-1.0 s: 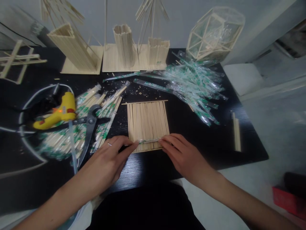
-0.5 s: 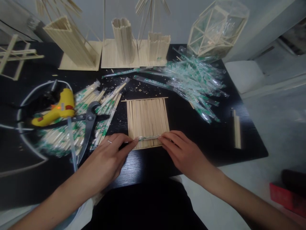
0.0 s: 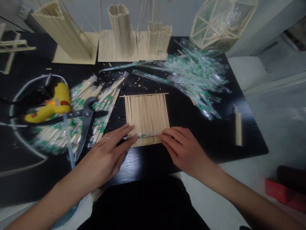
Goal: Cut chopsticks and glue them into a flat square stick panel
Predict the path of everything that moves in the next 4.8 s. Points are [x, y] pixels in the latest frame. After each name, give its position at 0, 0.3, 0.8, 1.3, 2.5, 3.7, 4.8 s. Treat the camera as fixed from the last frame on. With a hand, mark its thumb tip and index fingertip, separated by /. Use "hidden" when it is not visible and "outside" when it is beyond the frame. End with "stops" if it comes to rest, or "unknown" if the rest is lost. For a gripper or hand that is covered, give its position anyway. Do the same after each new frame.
left hand: [126, 148]/[137, 138] [126, 149]/[138, 138] [127, 149]/[138, 137] [127, 149]/[139, 137] [127, 150]/[137, 138] [128, 148]/[137, 137] [57, 118]/[60, 117]
right hand: [166, 141]/[159, 136] [165, 142]/[159, 136] [166, 142]/[159, 137] [165, 142]/[159, 136] [169, 142]/[159, 137] [160, 146]/[156, 135] [160, 147]/[155, 136]

